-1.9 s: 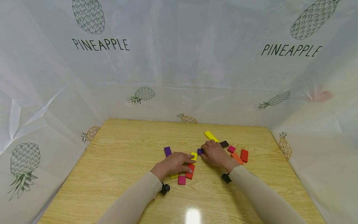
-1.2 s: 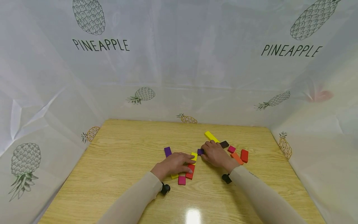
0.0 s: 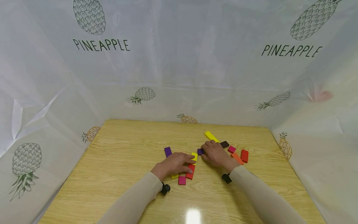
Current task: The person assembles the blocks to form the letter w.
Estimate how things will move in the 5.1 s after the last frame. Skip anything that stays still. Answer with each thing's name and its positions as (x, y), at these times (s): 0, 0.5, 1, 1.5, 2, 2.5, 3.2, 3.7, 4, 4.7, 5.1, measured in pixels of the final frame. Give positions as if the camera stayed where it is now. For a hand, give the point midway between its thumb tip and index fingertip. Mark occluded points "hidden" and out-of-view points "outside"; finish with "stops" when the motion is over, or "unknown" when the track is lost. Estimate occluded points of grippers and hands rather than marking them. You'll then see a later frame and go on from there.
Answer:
orange rectangular block: (237, 159) (237, 159) (237, 159) (237, 159) (236, 160) (233, 159) (232, 159) (216, 161) (209, 162) stops
right hand: (203, 154) (207, 153) (225, 154) (241, 160) (243, 168) (241, 166) (238, 163) (221, 164) (213, 164) stops

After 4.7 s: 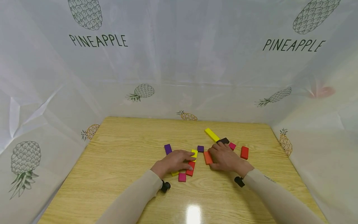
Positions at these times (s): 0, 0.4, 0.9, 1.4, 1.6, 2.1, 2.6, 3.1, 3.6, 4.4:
black rectangular block: (224, 141) (224, 141) (224, 141) (224, 141) (224, 141) (224, 141) (222, 142) (222, 146) (222, 147) (223, 155)
right hand: (211, 160) (211, 160) (211, 160) (211, 158) (215, 152) (226, 144) (225, 144) (224, 146) (226, 149) (227, 158)

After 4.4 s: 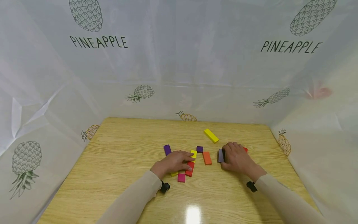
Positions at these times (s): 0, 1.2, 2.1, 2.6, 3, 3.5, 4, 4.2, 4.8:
black rectangular block: (222, 156) (212, 173) stops
right hand: (226, 158) (214, 176) (214, 175) (214, 174) (214, 175) (216, 175) (220, 173) (222, 172) (228, 172)

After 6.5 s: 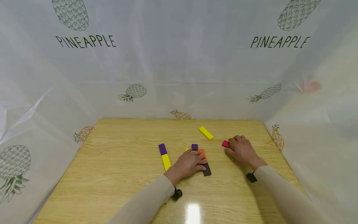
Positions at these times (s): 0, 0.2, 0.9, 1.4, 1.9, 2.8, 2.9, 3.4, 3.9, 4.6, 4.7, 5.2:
small pink square block: (226, 144) (225, 144) (222, 152) (217, 169) (216, 175) stops
right hand: (230, 147) (230, 147) (227, 155) (220, 172) (219, 179) (218, 180) (218, 180) (217, 178) (217, 158) (212, 143) stops

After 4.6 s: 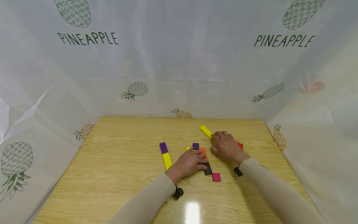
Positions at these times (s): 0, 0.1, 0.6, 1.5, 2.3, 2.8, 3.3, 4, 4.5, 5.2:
long yellow block: (207, 132) (207, 132) (208, 133) (225, 146) (229, 155) (229, 154) (228, 155) (225, 162) stops
right hand: (214, 143) (213, 143) (215, 144) (232, 160) (234, 160) (233, 157) (233, 158) (229, 166) stops

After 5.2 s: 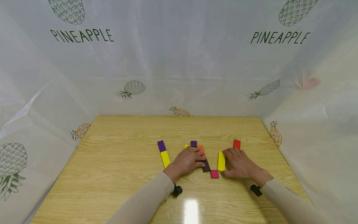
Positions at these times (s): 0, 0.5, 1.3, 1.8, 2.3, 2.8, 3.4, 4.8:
right hand: (224, 164) (224, 164) (224, 164) (225, 164) (225, 164) (225, 164) (234, 152) (241, 148)

